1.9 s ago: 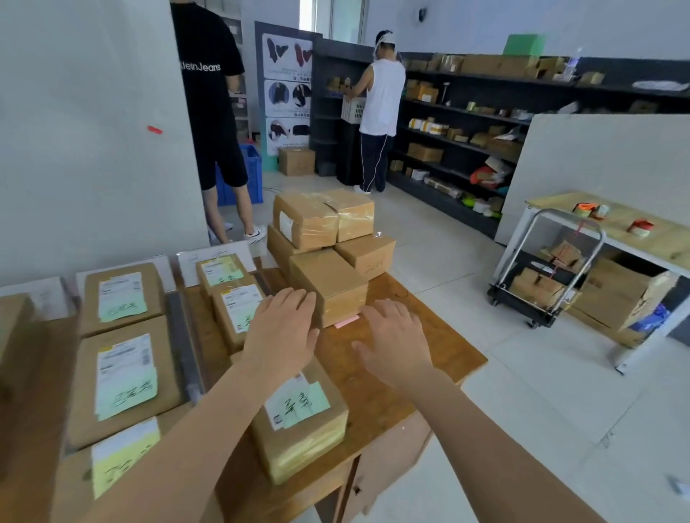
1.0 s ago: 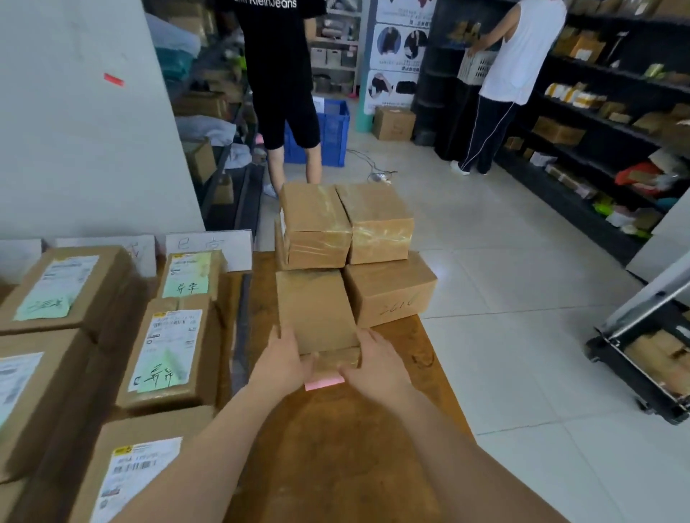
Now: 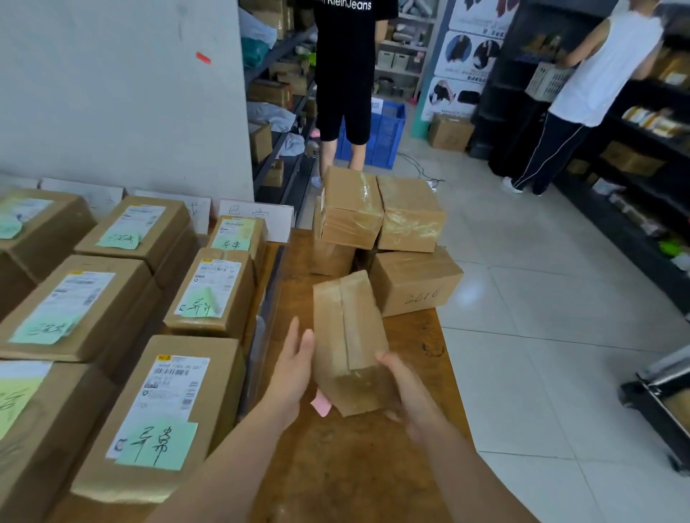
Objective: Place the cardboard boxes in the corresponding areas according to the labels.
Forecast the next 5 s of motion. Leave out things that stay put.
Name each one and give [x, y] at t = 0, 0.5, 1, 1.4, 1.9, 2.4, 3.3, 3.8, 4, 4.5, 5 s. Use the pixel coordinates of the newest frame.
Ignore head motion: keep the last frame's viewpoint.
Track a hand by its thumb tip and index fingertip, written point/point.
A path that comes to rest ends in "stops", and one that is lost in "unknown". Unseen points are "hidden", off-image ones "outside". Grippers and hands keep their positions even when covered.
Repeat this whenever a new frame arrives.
cardboard box with pink note: [351, 342] [376, 360] [404, 373] [401, 382] [352, 387] [158, 493] outside outside outside outside outside
left hand: [319, 324]/[309, 317] [354, 377]/[356, 351] [387, 396]/[372, 371] [379, 417]/[373, 386] [327, 470]/[305, 428] outside unknown
right hand: [374, 350]/[388, 357] [423, 382]/[416, 368] [457, 378]/[436, 386] [442, 406]/[438, 395] [421, 448]/[419, 400] outside/[240, 492] outside outside outside outside outside

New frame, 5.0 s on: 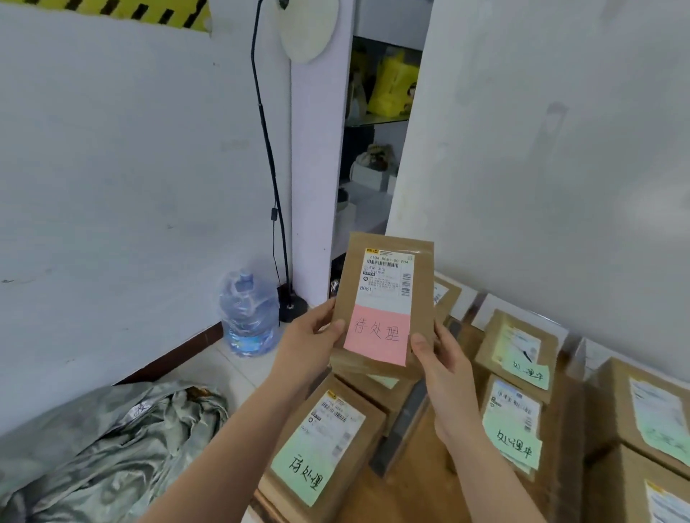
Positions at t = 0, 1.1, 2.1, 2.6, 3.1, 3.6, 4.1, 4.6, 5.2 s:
cardboard box with pink note: [385, 305] [438, 298] [424, 279] stops
left hand: [339, 321]/[349, 299] [409, 260]/[411, 257] [529, 341]/[538, 300] outside outside outside outside outside outside
right hand: [411, 335]/[428, 310] [449, 283]/[463, 286] [561, 381]/[600, 361] outside unknown

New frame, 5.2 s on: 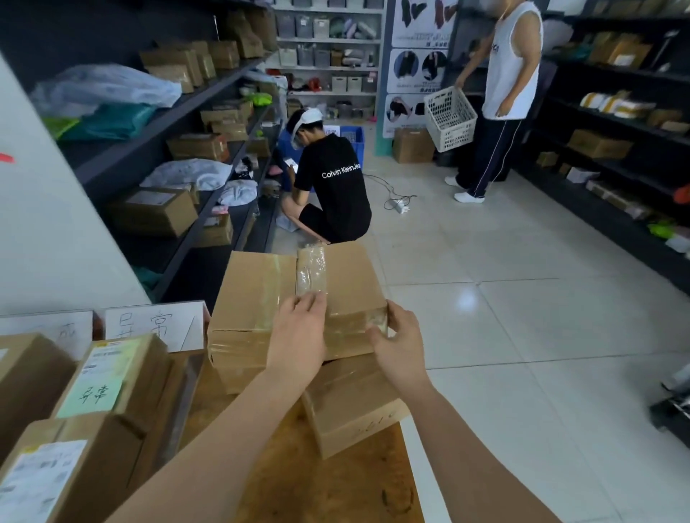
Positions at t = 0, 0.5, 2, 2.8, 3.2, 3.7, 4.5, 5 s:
taped cardboard box with green 已完成 note: [342, 299] [357, 306] [371, 361] [341, 393] [285, 450] outside hidden hidden
left hand: [318, 319]/[323, 281] [340, 321]/[340, 291] [341, 370]/[326, 348] [319, 399]/[294, 379] [250, 474]/[229, 432] outside unknown
right hand: [369, 322]/[374, 303] [387, 305]/[388, 312] [428, 384]/[413, 368] [379, 412]/[385, 376] [343, 478]/[357, 433] outside outside outside

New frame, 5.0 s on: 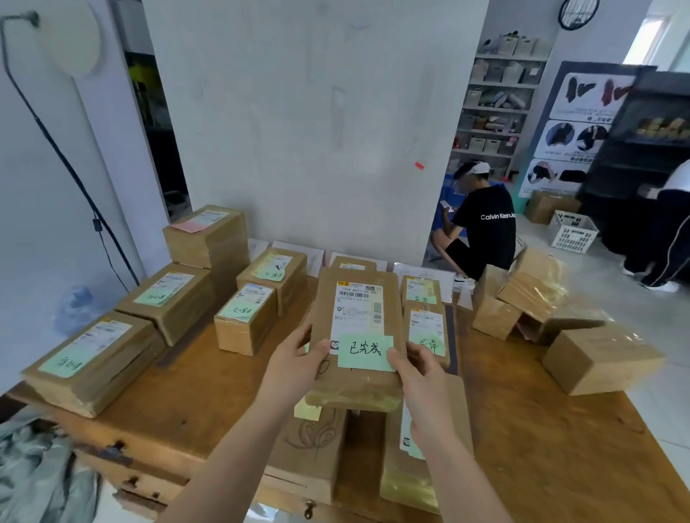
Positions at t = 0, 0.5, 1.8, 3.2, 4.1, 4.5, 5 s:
taped cardboard box with green 已完成 note: [357, 338] [349, 288] [352, 260] stops
taped cardboard box with green 处理中 note: [534, 284] [534, 284] [534, 284] [534, 284] [547, 280] [565, 275] [591, 277]
left hand: [327, 338]/[318, 319] [326, 279]/[323, 268] [333, 250]/[335, 246] [542, 311]/[537, 287] [530, 282]/[533, 264] [543, 252]/[542, 241] [588, 267]/[569, 256]
right hand: [388, 349]/[393, 341] [376, 288]/[381, 285] [369, 258]/[375, 258] [581, 330]/[591, 314] [545, 267]/[571, 282] [601, 267]/[582, 289] [651, 300]/[607, 295]

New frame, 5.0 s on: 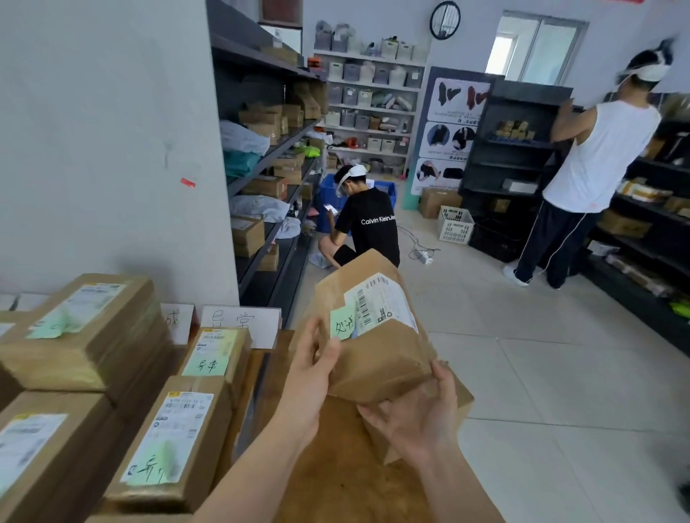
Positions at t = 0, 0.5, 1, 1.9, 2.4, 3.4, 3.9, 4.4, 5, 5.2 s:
taped cardboard box with green 处理中 note: [372, 326] [345, 378] [255, 448] outside outside outside outside outside outside outside
left hand: [338, 330]/[330, 310] [333, 417]/[286, 365] [228, 519]/[162, 459] unknown
right hand: [424, 359]/[389, 350] [410, 405]/[382, 388] [301, 514]/[308, 457] outside outside outside outside outside outside outside

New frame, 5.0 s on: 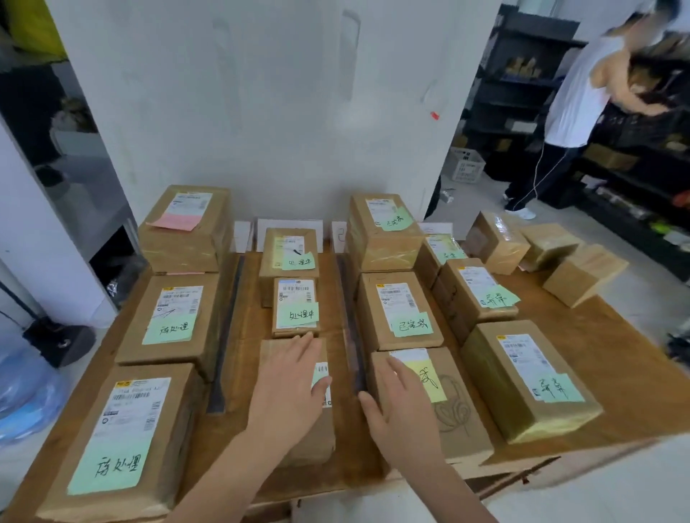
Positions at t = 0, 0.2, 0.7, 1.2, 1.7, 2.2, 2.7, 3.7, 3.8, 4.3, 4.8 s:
cardboard box marked 2616 with green note: [584, 274] [584, 274] [584, 274] [584, 274] [584, 274] [580, 278] [592, 289] [599, 320] [606, 323] [620, 330] [668, 337]
left hand: [334, 364]/[319, 320] [395, 351]/[390, 308] [571, 340]/[566, 300] [636, 304]/[631, 270] [614, 271]/[605, 251] [585, 261]/[566, 260] [621, 278]/[583, 266] [624, 319]/[601, 312] [635, 320]/[605, 314] [670, 336]/[653, 316] outside
right hand: [358, 387]/[371, 356] [424, 378]/[437, 344] [607, 351]/[612, 317] [665, 318]/[670, 297] [646, 282]/[645, 269] [613, 269]/[612, 268] [626, 274]/[615, 288] [657, 300]/[628, 308] [666, 320]/[634, 312] [674, 335]/[652, 324] outside

